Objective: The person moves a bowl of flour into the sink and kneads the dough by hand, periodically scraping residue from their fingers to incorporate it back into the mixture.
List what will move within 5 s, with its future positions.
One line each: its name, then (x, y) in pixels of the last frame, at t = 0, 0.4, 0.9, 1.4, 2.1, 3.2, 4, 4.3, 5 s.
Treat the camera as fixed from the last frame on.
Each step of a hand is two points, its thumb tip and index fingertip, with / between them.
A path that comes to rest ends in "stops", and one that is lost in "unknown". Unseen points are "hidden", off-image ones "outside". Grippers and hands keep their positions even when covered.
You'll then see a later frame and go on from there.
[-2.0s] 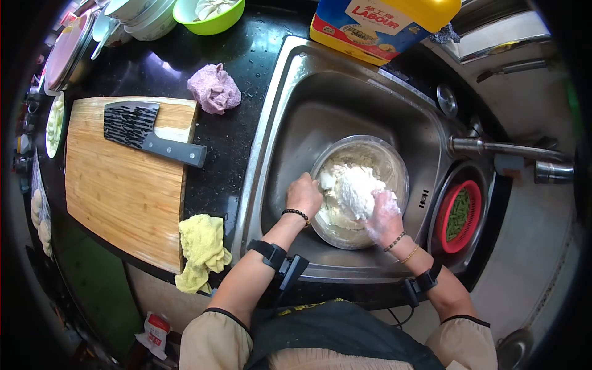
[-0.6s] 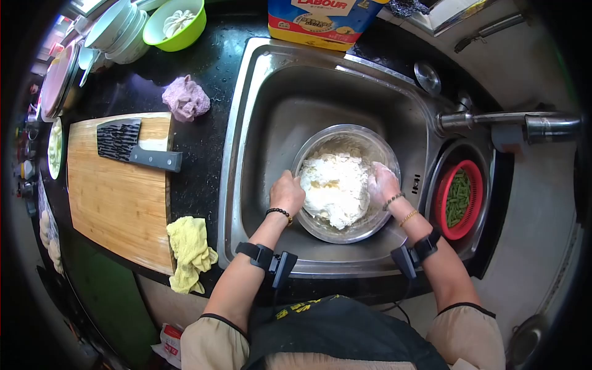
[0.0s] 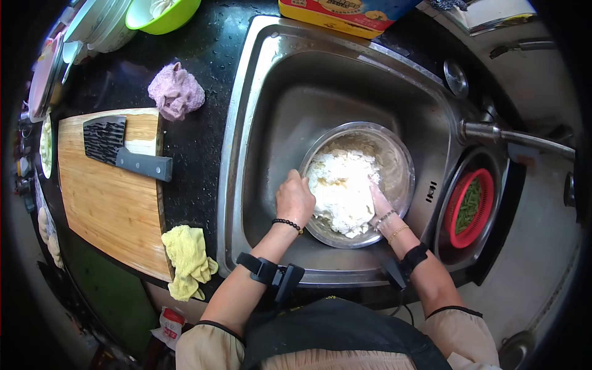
white flour dough: (344, 191) (345, 176) (343, 178) (343, 171) (348, 173) (350, 190) (351, 174) (356, 171) (349, 187)
right hand: (366, 176)/(351, 176) (362, 153)/(372, 146) (324, 210)/(324, 198) (320, 197)/(325, 191) (337, 192)/(337, 180) (370, 215)/(383, 199) (339, 189)/(337, 182) (323, 173)/(323, 170) (342, 162)/(354, 144)

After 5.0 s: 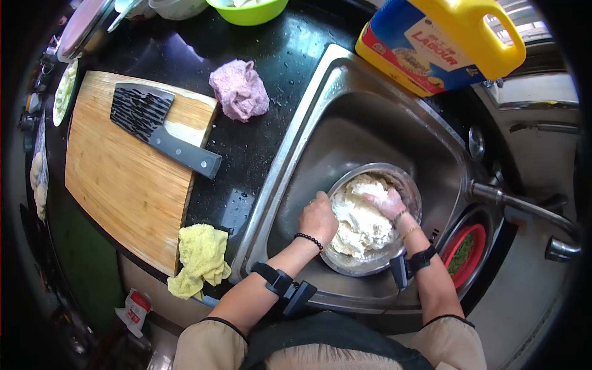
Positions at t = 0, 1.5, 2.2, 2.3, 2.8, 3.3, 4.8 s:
white flour dough: (363, 220) (360, 220) (366, 212) (366, 211) (360, 221) (368, 221) (365, 204)
right hand: (364, 196)/(374, 182) (361, 251)/(357, 242) (358, 218)/(353, 205) (360, 216)/(356, 203) (368, 240)/(372, 205) (385, 237)/(396, 216) (352, 212)/(354, 211)

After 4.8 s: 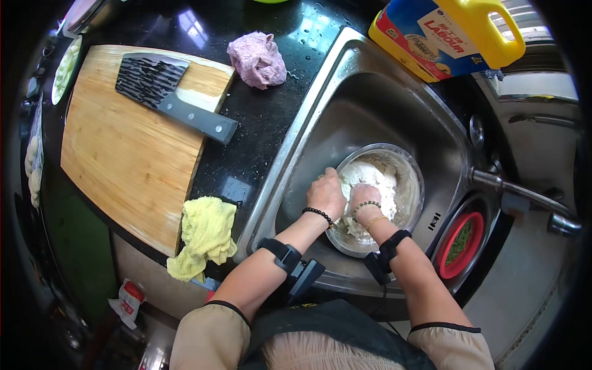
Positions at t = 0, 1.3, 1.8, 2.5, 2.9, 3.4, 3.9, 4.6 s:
white flour dough: (368, 187) (371, 203) (367, 200) (367, 203) (366, 195) (362, 204) (365, 203) (375, 196)
right hand: (356, 195)/(357, 193) (385, 216)/(392, 192) (369, 232)/(384, 212) (367, 235)/(376, 226) (355, 219)/(362, 209) (353, 193)/(360, 186) (356, 176)/(362, 165) (350, 229)/(353, 210)

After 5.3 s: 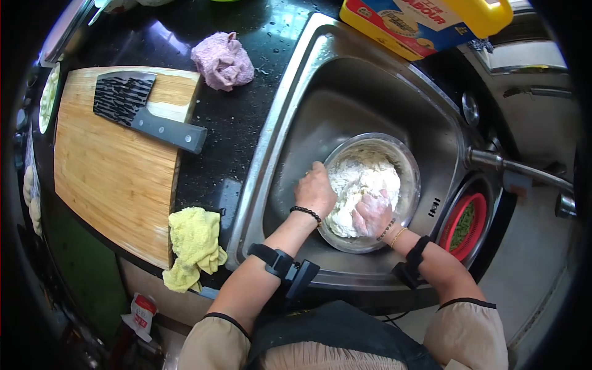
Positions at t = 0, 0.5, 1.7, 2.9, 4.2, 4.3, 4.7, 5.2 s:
white flour dough: (363, 189) (369, 189) (365, 195) (361, 184) (378, 185) (379, 188) (366, 188) (363, 191)
right hand: (355, 214)/(362, 214) (337, 180)/(342, 179) (387, 194)/(393, 183) (332, 200)/(331, 195) (390, 201)/(398, 185) (393, 205)/(401, 191) (366, 213)/(383, 190) (377, 226)/(376, 197)

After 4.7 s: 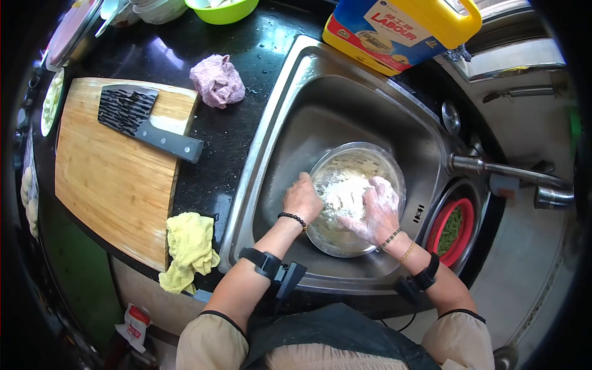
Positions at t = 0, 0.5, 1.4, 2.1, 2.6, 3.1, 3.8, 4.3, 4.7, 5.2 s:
white flour dough: (350, 196) (347, 199) (345, 197) (344, 199) (340, 206) (351, 204) (360, 206) (357, 209) (348, 203) (350, 198)
right hand: (350, 219)/(366, 197) (362, 232)/(359, 204) (328, 212)/(330, 194) (343, 184)/(350, 164) (348, 177)/(359, 184) (317, 217)/(314, 198) (364, 232)/(372, 209) (367, 239)/(370, 227) (343, 226)/(349, 223) (328, 206)/(333, 201)

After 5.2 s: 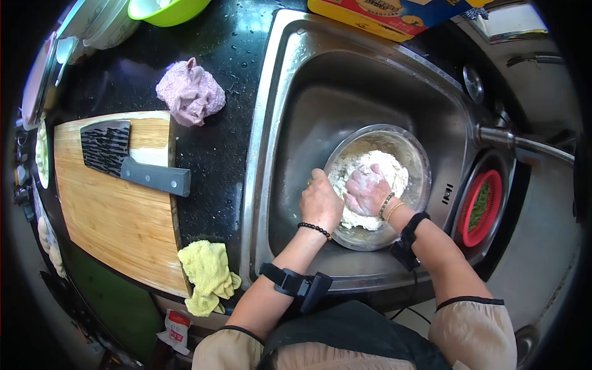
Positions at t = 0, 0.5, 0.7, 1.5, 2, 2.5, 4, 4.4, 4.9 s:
white flour dough: (372, 185) (367, 185) (371, 184) (385, 186) (373, 188) (371, 180) (389, 194) (376, 196) (376, 192)
right hand: (349, 197)/(353, 190) (337, 168)/(342, 156) (346, 173)/(351, 154) (402, 199)/(413, 178) (366, 218)/(363, 207) (353, 196)/(350, 183) (365, 243)/(372, 221) (367, 228)/(372, 224) (352, 210)/(357, 203)

